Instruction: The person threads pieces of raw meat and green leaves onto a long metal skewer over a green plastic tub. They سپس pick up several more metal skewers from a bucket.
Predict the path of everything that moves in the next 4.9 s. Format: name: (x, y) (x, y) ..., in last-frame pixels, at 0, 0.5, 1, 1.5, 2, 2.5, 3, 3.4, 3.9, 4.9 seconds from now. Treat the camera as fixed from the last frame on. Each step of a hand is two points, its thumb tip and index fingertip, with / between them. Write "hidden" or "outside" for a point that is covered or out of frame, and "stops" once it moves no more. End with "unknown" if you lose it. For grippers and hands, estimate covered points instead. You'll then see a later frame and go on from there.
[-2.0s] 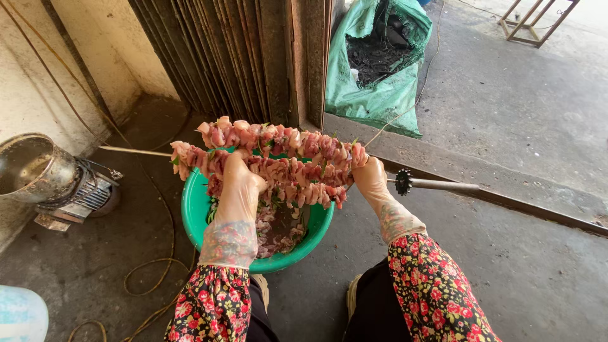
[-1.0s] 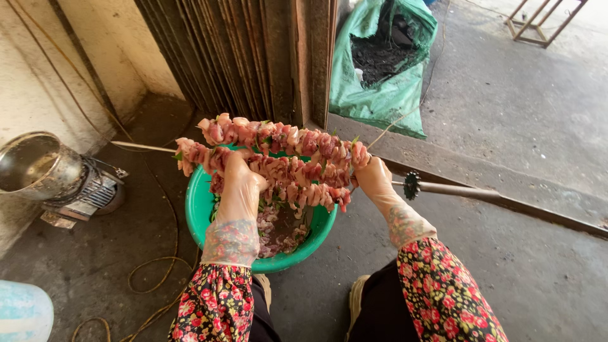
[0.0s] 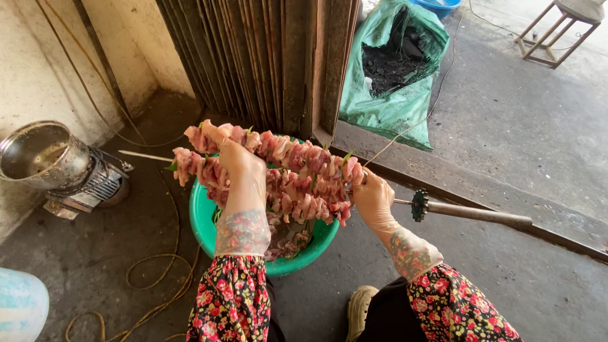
pronged skewer loaded with meat: (287, 177) (295, 177) (297, 174) (294, 181) (297, 174) (309, 172) (289, 167) (290, 167) (289, 170) hidden
left hand: (205, 119)/(225, 136) (232, 137)/(231, 137) (241, 143)/(239, 153) (245, 137)/(243, 142) (246, 148)/(251, 146) (255, 153)/(261, 153) (217, 136)/(227, 137) (226, 138)/(232, 139) (247, 160)/(236, 152) (245, 122)/(257, 117)
right hand: (358, 173)/(356, 176) (363, 171)/(361, 180) (363, 173)/(361, 182) (367, 178)/(363, 177) (374, 160)/(373, 160) (386, 157)/(385, 156) (356, 168)/(351, 160) (364, 153)/(365, 155) (368, 152)/(368, 151) (332, 164)/(339, 149)

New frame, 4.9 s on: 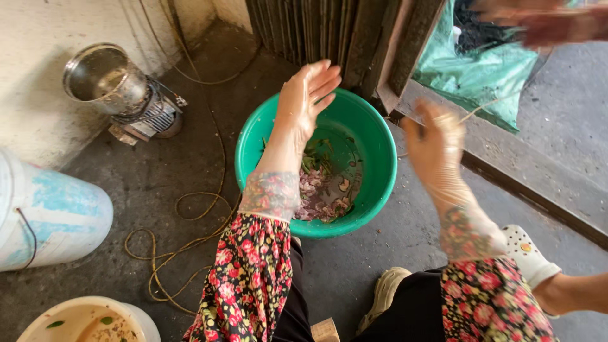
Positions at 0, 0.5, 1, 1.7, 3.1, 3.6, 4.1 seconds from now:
bare three-pronged metal skewer: hidden outside outside outside outside (312, 127) (344, 124)
left hand: (316, 67)/(328, 64) (327, 148)/(321, 150) (322, 149)/(313, 150) (320, 136)/(317, 143) outside/(4, 1) (381, 113)/(373, 113) (399, 132)/(395, 129)
right hand: (405, 121)/(416, 104) (339, 177)/(327, 173) (328, 183)/(331, 170) (321, 173)/(323, 163) (346, 155)/(348, 151) (383, 133)/(395, 98) (378, 146)/(381, 153)

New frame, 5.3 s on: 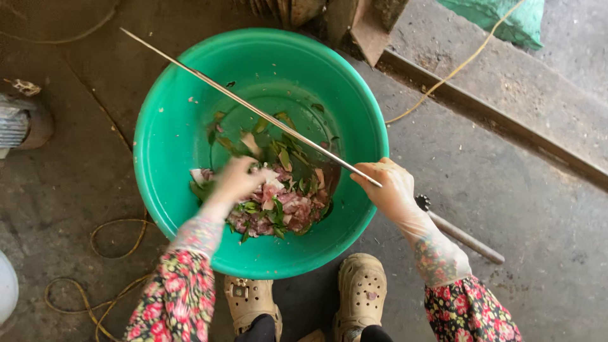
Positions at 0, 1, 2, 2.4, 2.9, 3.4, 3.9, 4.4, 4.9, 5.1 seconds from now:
bare three-pronged metal skewer: (304, 141) (309, 151) (366, 183) (410, 192) (497, 171) (493, 148) (485, 160) (474, 177) (465, 176) (457, 177)
green plastic tub: (261, 154) (266, 141) (333, 173) (392, 185) (458, 153) (461, 144) (447, 154) (427, 154) (450, 150) (449, 146)
left hand: (267, 173)/(252, 163) (241, 173)/(243, 164) (242, 167)/(235, 154) (307, 171)/(294, 149) (385, 146)/(377, 120) (429, 163)/(417, 143) (445, 188)/(431, 173) (423, 171)/(414, 163) (398, 165)/(391, 159) (415, 192)/(414, 188)
right hand: (353, 178)/(356, 169) (353, 168)/(356, 161) (443, 203)/(441, 192) (496, 238)/(494, 225) (546, 236)/(552, 225) (492, 202)/(495, 203) (516, 204)/(515, 198) (509, 228)/(510, 222) (508, 233)/(511, 228) (509, 233)/(512, 229)

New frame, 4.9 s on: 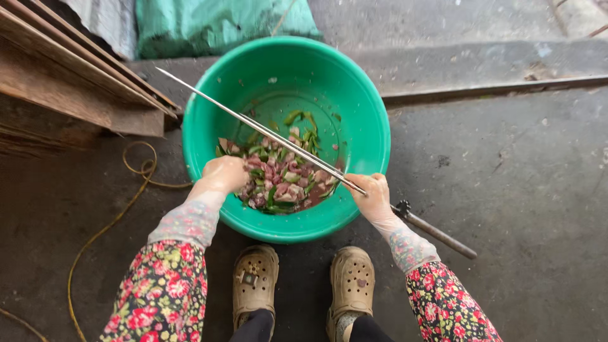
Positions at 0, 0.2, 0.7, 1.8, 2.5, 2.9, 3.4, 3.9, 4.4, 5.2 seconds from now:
piece of raw meat: hidden hidden (253, 173) (241, 144) (222, 95) (212, 99) (229, 99) (232, 106) (224, 99) (222, 100)
left hand: (248, 172)/(244, 169) (279, 186)/(280, 182) (264, 179)/(264, 171) (244, 150)/(248, 141) (220, 100)/(222, 97) (213, 97)/(217, 90) (218, 90)/(225, 85) (224, 100)/(231, 94) (211, 89)/(219, 89) (216, 96)/(222, 91)

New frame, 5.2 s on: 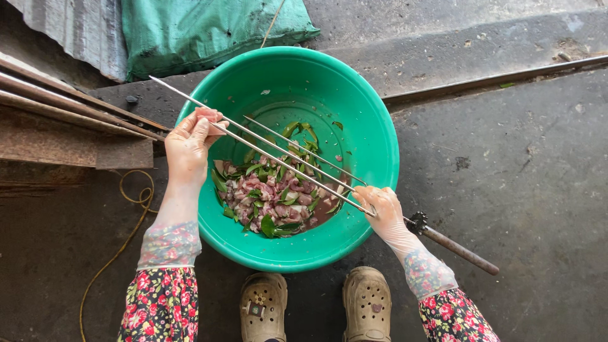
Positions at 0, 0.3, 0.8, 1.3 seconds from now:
piece of raw meat: (215, 123) (219, 124) (213, 129) (236, 144)
left hand: (208, 119)/(214, 113) (213, 123)/(217, 115) (209, 123)/(211, 114) (231, 139)/(234, 131)

